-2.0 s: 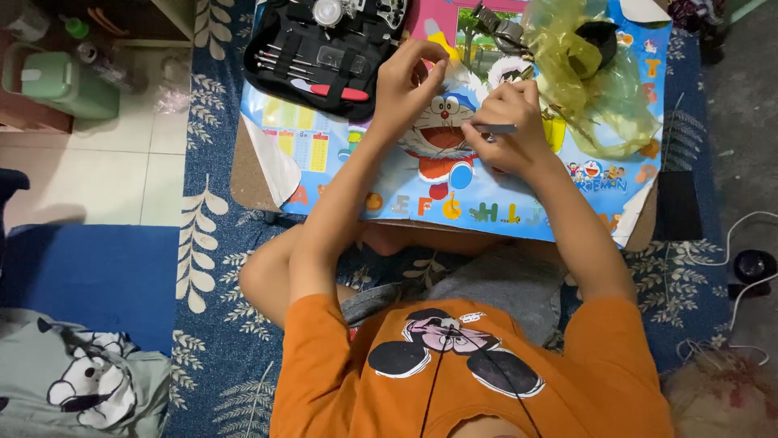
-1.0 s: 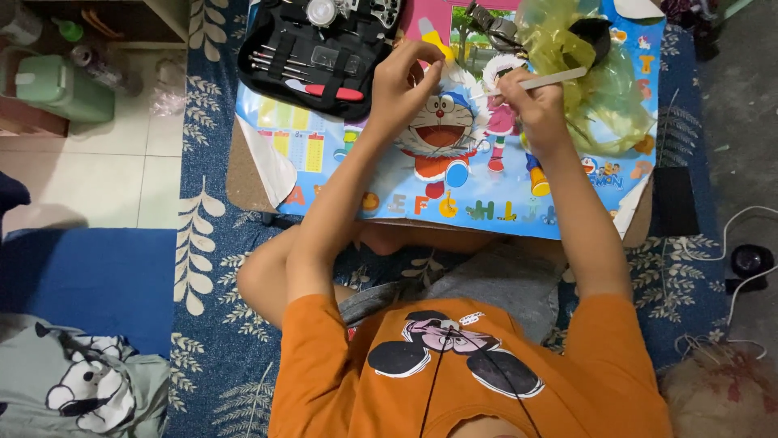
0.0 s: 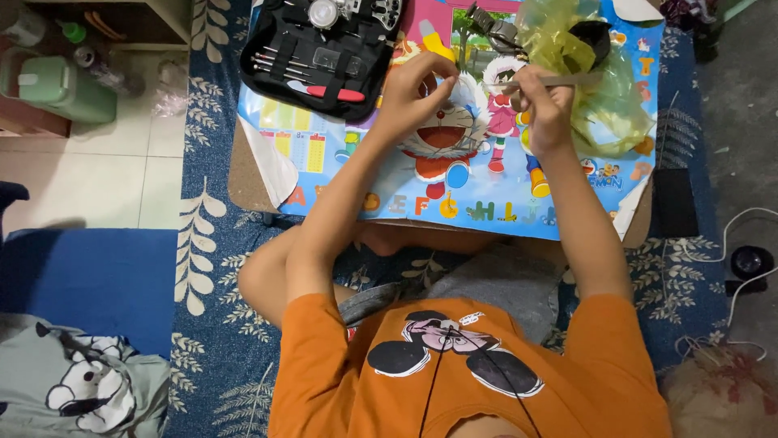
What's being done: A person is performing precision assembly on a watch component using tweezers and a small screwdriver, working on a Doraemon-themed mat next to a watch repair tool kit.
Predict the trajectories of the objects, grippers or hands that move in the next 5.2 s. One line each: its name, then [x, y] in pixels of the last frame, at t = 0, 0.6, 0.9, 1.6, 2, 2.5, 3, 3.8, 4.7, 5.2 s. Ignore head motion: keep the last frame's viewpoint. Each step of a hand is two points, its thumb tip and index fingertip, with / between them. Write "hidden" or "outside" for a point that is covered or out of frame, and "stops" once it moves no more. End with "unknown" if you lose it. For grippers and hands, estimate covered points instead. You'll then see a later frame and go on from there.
metal tweezers: [552, 82] [485, 128] [483, 131] [515, 81] [518, 97] [472, 140] [542, 92] [533, 100] [485, 111] [479, 112]
small clear plastic bag: [461, 97] [430, 58] [434, 60] [458, 87] [449, 83] [448, 82] [458, 89] [451, 82] [424, 74] [424, 72]
left hand: [451, 84]/[455, 78] [419, 48]/[421, 44] [422, 51]/[422, 45] [442, 70]/[443, 67] [435, 64]/[437, 59] [437, 66]/[437, 61] [443, 73]/[444, 70] [436, 67]/[436, 64] [412, 59]/[409, 57] [412, 56]/[410, 55]
right hand: [522, 76]/[512, 85] [457, 127]/[462, 128] [458, 129]/[460, 132] [496, 77]/[487, 83] [490, 96]/[490, 114] [451, 137]/[459, 136] [512, 82]/[509, 89] [506, 98]/[501, 111] [468, 109]/[475, 127] [459, 111]/[468, 127]

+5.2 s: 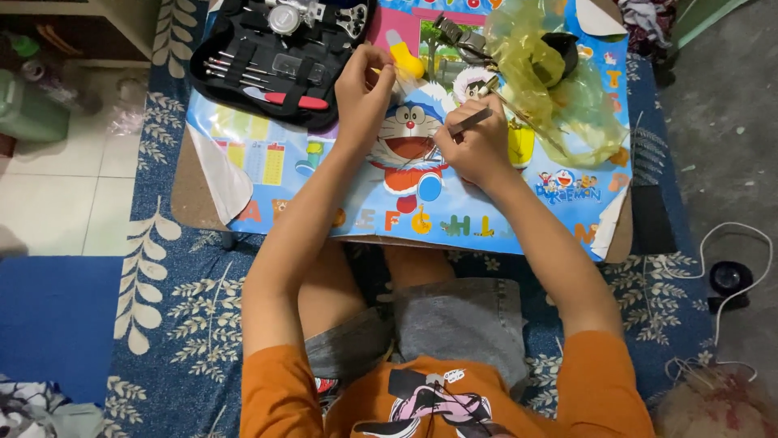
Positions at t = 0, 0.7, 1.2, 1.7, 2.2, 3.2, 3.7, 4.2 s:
metal tweezers: [462, 127] [458, 128] [460, 128] [453, 139] [457, 134] [490, 107] [516, 93] [511, 100]
small clear plastic bag: [405, 85] [406, 84] [409, 86] [408, 86] [408, 87] [425, 95] [434, 102] [441, 106]
left hand: [391, 69]/[390, 67] [395, 70]/[394, 68] [395, 70]/[394, 67] [395, 70]/[394, 68] [395, 71]/[394, 68] [409, 79]/[410, 76] [420, 92]/[420, 87] [430, 94]/[432, 84]
right hand: [441, 125]/[452, 141] [440, 128]/[446, 142] [442, 128]/[446, 139] [435, 135]/[449, 146] [435, 137]/[453, 151] [449, 119]/[450, 136] [485, 87]/[474, 92] [472, 93]/[462, 99]

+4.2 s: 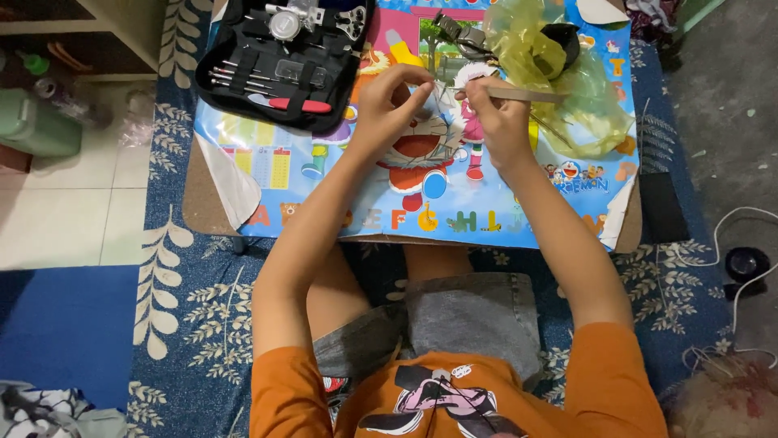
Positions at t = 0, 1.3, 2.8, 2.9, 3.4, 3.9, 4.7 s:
metal tweezers: [511, 94] [484, 110] [483, 112] [489, 113] [515, 122] [465, 128] [474, 130]
small clear plastic bag: [440, 103] [439, 103] [437, 103] [438, 103] [438, 104] [415, 81] [418, 85]
left hand: [428, 92]/[429, 81] [427, 89]/[430, 78] [429, 90]/[428, 79] [429, 90]/[428, 79] [424, 83]/[426, 77] [403, 69]/[406, 62] [406, 72]/[408, 65]
right hand: [471, 88]/[461, 95] [450, 103]/[456, 112] [448, 110]/[453, 123] [454, 108]/[459, 124] [478, 111]/[484, 128] [440, 128]/[443, 130] [441, 143]/[455, 143]

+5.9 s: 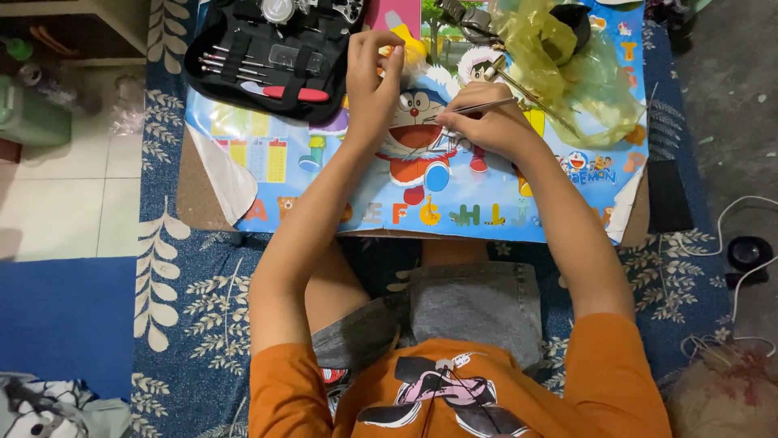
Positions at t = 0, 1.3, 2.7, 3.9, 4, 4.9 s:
metal tweezers: [474, 108] [507, 76] [468, 112] [475, 104] [474, 106] [483, 94]
small clear plastic bag: [415, 68] [437, 89] [434, 81] stops
left hand: [401, 53]/[403, 46] [421, 74]/[427, 63] [420, 63]/[419, 59] [417, 63]/[418, 57] [415, 61]/[416, 54] [420, 66]/[420, 59]
right hand: [439, 120]/[444, 118] [473, 73]/[465, 85] [434, 109]/[450, 126] [447, 101]/[456, 127] [447, 101]/[456, 129] [451, 93]/[455, 125]

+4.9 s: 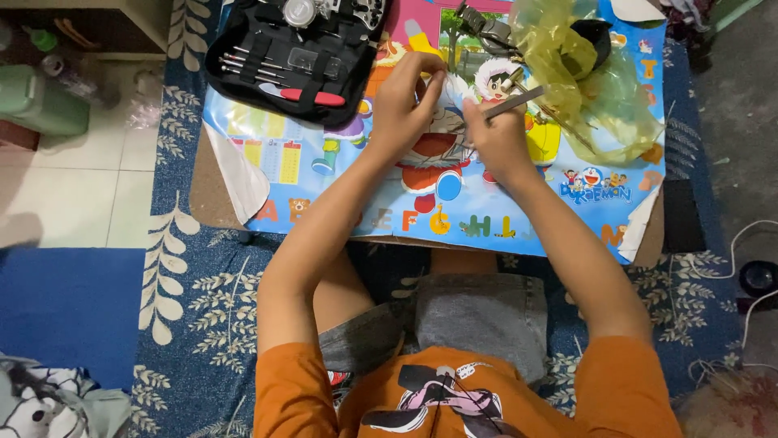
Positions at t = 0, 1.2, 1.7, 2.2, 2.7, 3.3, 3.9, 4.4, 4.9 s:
metal tweezers: [500, 108] [523, 105] [539, 100] [536, 101] [544, 92] [499, 123] [490, 143] [491, 146] [521, 130]
small clear plastic bag: [452, 95] [461, 103] [443, 93] [430, 93] [444, 92] [421, 92] [419, 90] [442, 100] [460, 109]
left hand: [441, 78]/[441, 71] [448, 89]/[451, 79] [435, 75]/[434, 68] [419, 65]/[420, 58] [441, 75]/[440, 71] [414, 61]/[418, 53] [407, 59]/[414, 49] [437, 77]/[441, 70] [456, 92]/[460, 85]
right hand: [468, 106]/[470, 137] [501, 88]/[489, 109] [540, 79]/[517, 107] [533, 79]/[514, 107] [514, 88]/[509, 123] [474, 117]/[485, 141] [465, 139]/[486, 151] [465, 139]/[482, 155] [474, 126]/[479, 155]

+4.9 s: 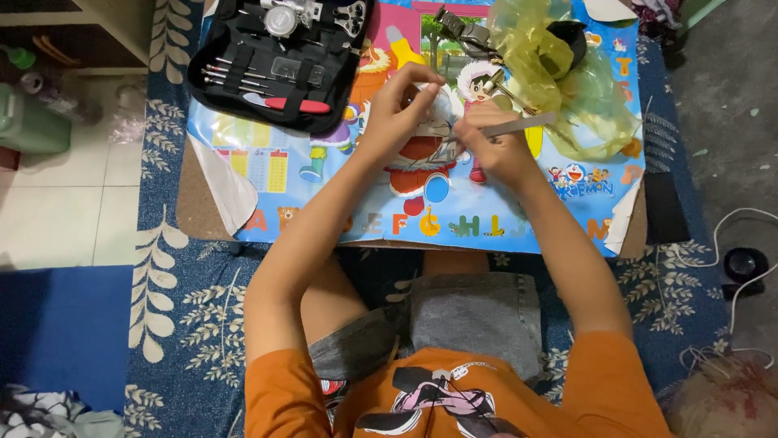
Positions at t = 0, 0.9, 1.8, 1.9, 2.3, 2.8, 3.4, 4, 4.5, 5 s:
metal tweezers: [502, 128] [514, 115] [515, 115] [515, 114] [499, 120] [492, 123] [493, 116] [494, 118] [514, 112] [490, 117]
left hand: [437, 92]/[440, 85] [445, 100]/[447, 93] [449, 108]/[451, 93] [449, 108]/[451, 89] [449, 107]/[450, 91] [448, 107]/[448, 92] [443, 100]/[442, 88] [443, 100]/[442, 90] [427, 83]/[426, 74] [425, 83]/[424, 72]
right hand: [456, 125]/[462, 154] [479, 96]/[475, 127] [479, 96]/[475, 125] [478, 95]/[477, 127] [461, 106]/[466, 132] [455, 109]/[460, 136] [454, 112]/[456, 139] [456, 112]/[459, 144] [477, 117]/[472, 135] [467, 128]/[483, 152]

